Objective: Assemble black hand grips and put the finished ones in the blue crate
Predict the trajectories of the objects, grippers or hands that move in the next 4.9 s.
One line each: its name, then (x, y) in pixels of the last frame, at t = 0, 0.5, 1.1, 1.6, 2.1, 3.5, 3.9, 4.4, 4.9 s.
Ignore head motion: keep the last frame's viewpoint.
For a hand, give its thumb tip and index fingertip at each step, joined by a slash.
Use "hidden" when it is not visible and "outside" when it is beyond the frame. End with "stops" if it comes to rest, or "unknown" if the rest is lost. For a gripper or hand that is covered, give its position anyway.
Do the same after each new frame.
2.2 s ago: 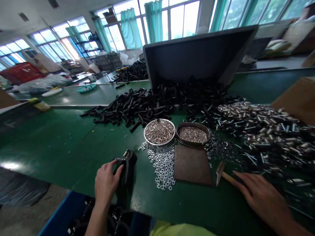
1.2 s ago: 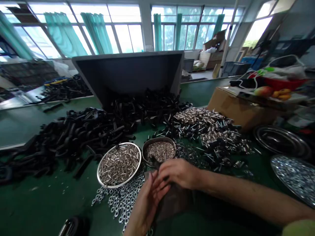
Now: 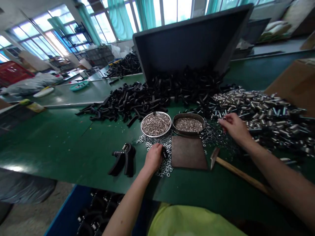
black grip handle with pivot head: (164, 152) (167, 157) (168, 164) (183, 172) (186, 179) (179, 166) (172, 163) (180, 164) (176, 157)
silver coil spring: (222, 119) (192, 159) (187, 157) (188, 155) (194, 163) (186, 151) (170, 146) stops
adjusting screw with black knob: hidden hidden hidden hidden hidden hidden (219, 115) (180, 155) (179, 156)
left hand: (158, 154)/(165, 151) (180, 156)/(175, 154) (180, 162)/(178, 159) (194, 166)/(188, 163) (198, 179)/(193, 175) (181, 154)/(187, 163) (169, 147)/(174, 154) (174, 150)/(176, 153) (177, 152)/(178, 151)
right hand: (217, 121)/(222, 120) (190, 162)/(189, 157) (186, 159)/(185, 155) (189, 159)/(185, 154) (198, 150)/(195, 150) (211, 123)/(209, 122) (217, 118)/(216, 115) (186, 157)/(180, 156) (183, 153)/(178, 152)

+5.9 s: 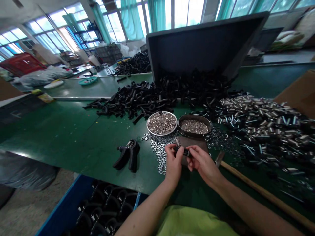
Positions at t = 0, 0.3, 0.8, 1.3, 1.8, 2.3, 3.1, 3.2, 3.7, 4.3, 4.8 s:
wooden-handled hammer: (246, 180) (246, 180) (246, 180) (246, 180) (246, 180) (246, 180) (246, 180) (246, 180) (245, 178) (244, 177) (209, 162)
black grip handle with pivot head: (180, 153) (181, 152) (187, 159) (188, 158) (187, 160) (189, 159) (184, 160) (185, 161) (187, 155) (189, 161) (188, 161)
silver coil spring: (177, 142) (181, 143) (186, 147) (190, 152) (191, 151) (191, 151) (185, 144) (186, 144) (190, 146) (194, 153) (193, 153)
adjusting screw with black knob: (186, 152) (185, 153) hidden hidden hidden hidden (180, 149) (180, 150) hidden hidden hidden
left hand: (181, 149)/(177, 147) (189, 158)/(177, 149) (194, 169)/(186, 153) (192, 167)/(186, 154) (191, 166)/(185, 155) (193, 168)/(190, 151) (177, 145)/(184, 149) (178, 145)/(185, 150) (193, 161)/(190, 149) (193, 170)/(186, 156) (192, 170)/(186, 156)
right hand: (188, 150)/(187, 151) (183, 146)/(183, 151) (165, 125)/(164, 126) (189, 145)/(186, 147) (187, 156)/(185, 156) (191, 128)/(191, 129) (195, 150)/(195, 150) (193, 151)/(194, 153) (193, 154)/(193, 155) (234, 174)/(239, 171) (215, 164)/(207, 156)

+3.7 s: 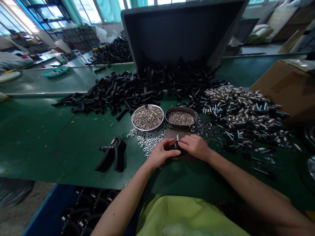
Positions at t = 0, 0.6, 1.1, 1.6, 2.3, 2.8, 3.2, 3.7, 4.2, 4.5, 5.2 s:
wooden-handled hammer: (226, 163) (225, 162) (194, 154) (208, 156) (235, 167) stops
black grip handle with pivot head: (174, 148) (177, 153) (176, 153) (177, 152) (174, 151) (185, 154) (186, 154) (180, 161) (188, 173) (190, 173) (181, 166)
hooked black grip handle: hidden hidden hidden hidden hidden hidden (120, 112) (150, 143) (171, 151) (171, 152) (166, 149)
silver coil spring: (177, 138) (181, 145) (181, 145) (180, 144) hidden hidden hidden (178, 139) (185, 145) (188, 143) (179, 140)
adjusting screw with black knob: hidden hidden hidden hidden hidden hidden hidden (187, 146) (201, 159) (204, 159) (190, 152)
left hand: (180, 153)/(177, 142) (180, 161)/(174, 149) (180, 161)/(174, 149) (181, 161)/(174, 149) (180, 159)/(171, 147) (133, 111)/(133, 109) (123, 114)/(118, 112) (155, 147)/(153, 140) (192, 166)/(181, 153) (195, 168)/(182, 156) (182, 155)/(179, 149)
right hand: (180, 146)/(180, 147) (217, 160)/(221, 157) (200, 154)/(193, 146) (208, 157)/(202, 148) (178, 145)/(178, 143) (181, 141)/(179, 143) (181, 142)/(180, 143) (181, 145)/(176, 146) (188, 152)/(185, 155) (191, 150)/(188, 154) (183, 155)/(178, 151)

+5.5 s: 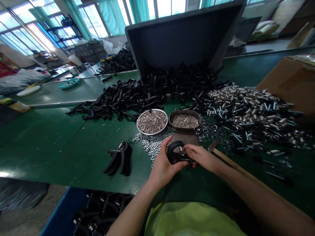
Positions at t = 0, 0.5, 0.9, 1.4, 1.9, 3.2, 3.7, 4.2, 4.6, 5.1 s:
wooden-handled hammer: (241, 170) (241, 170) hidden hidden hidden hidden (224, 154) (213, 155) (202, 155) (226, 161)
black grip handle with pivot head: (185, 162) (186, 172) (183, 159) (182, 160) (182, 160) (183, 160) (184, 161) (183, 161) (181, 164) (179, 158)
hooked black grip handle: (171, 153) (174, 159) (170, 156) (170, 156) (170, 156) (170, 157) (171, 153) (171, 150) (172, 150) (172, 146)
silver coil spring: (182, 149) (183, 155) (178, 144) stops
adjusting screw with black knob: (192, 154) (189, 152) (187, 151) (187, 150) (187, 150) (188, 151) (188, 151) (188, 151) (189, 155) (187, 147)
left hand: (186, 164)/(172, 139) (188, 171)/(176, 145) (169, 140)/(167, 133) (154, 127)/(154, 128) (154, 126)/(155, 127) (171, 148)/(176, 143) (178, 150)/(181, 149) (174, 153)/(171, 147) (172, 154)/(170, 153) (173, 153)/(176, 146)
right hand: (182, 150)/(179, 154) (178, 156)/(179, 157) (175, 139)/(178, 140) (159, 124)/(158, 125) (176, 134)/(173, 134) (197, 145)/(195, 142) (219, 153)/(216, 149) (210, 151)/(204, 148) (201, 157)/(193, 149) (219, 160)/(217, 152)

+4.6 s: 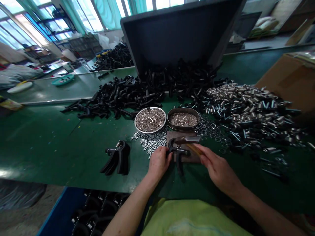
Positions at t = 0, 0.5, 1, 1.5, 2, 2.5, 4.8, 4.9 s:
wooden-handled hammer: (201, 154) (224, 159) (213, 149) (213, 149) hidden hidden (201, 158) (201, 155)
black grip handle with pivot head: (179, 162) (178, 156) (175, 155) (172, 154) stops
hooked black grip handle: (170, 148) (170, 144) (177, 150) (184, 157) (184, 157) (184, 157) (184, 160) (184, 160)
adjusting screw with black knob: (187, 153) (185, 146) (177, 146) (168, 145) stops
left hand: (170, 153)/(169, 152) (171, 152)/(175, 145) unknown
right hand: (200, 156)/(192, 148) (217, 158)/(215, 150) (185, 120)/(186, 122) (185, 117)/(185, 118) (186, 128)/(184, 127) (182, 138)/(181, 139) (204, 160)/(194, 151) (203, 159)/(194, 150)

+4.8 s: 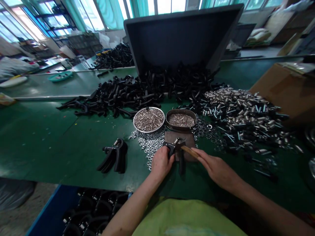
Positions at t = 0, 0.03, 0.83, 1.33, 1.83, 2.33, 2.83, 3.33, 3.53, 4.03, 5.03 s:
wooden-handled hammer: (198, 157) (198, 154) (218, 162) (229, 167) stops
black grip handle with pivot head: (170, 151) (170, 151) (107, 155) stops
hooked black grip handle: (181, 159) (182, 159) (118, 153) hidden hidden hidden hidden hidden hidden (119, 152) (119, 152)
silver coil spring: (176, 142) (176, 142) (115, 141) hidden hidden hidden hidden hidden hidden (115, 141) (115, 141)
adjusting screw with black knob: (165, 144) (166, 144) (104, 146) stops
black plastic handle piece: hidden hidden hidden hidden (162, 92) (133, 103) (133, 102) hidden hidden hidden hidden
black grip handle with pivot head: hidden hidden hidden hidden hidden hidden hidden hidden (203, 95) (170, 135) (156, 143)
left hand: (172, 155)/(170, 153) (172, 155)/(170, 153) (106, 151)/(105, 152) (155, 99)/(156, 96) (159, 96)/(161, 93) (132, 104)/(129, 105) (153, 103)/(150, 102) (170, 118)/(167, 118) (177, 122)/(175, 120) (178, 139)/(175, 137) (152, 144)/(158, 138)

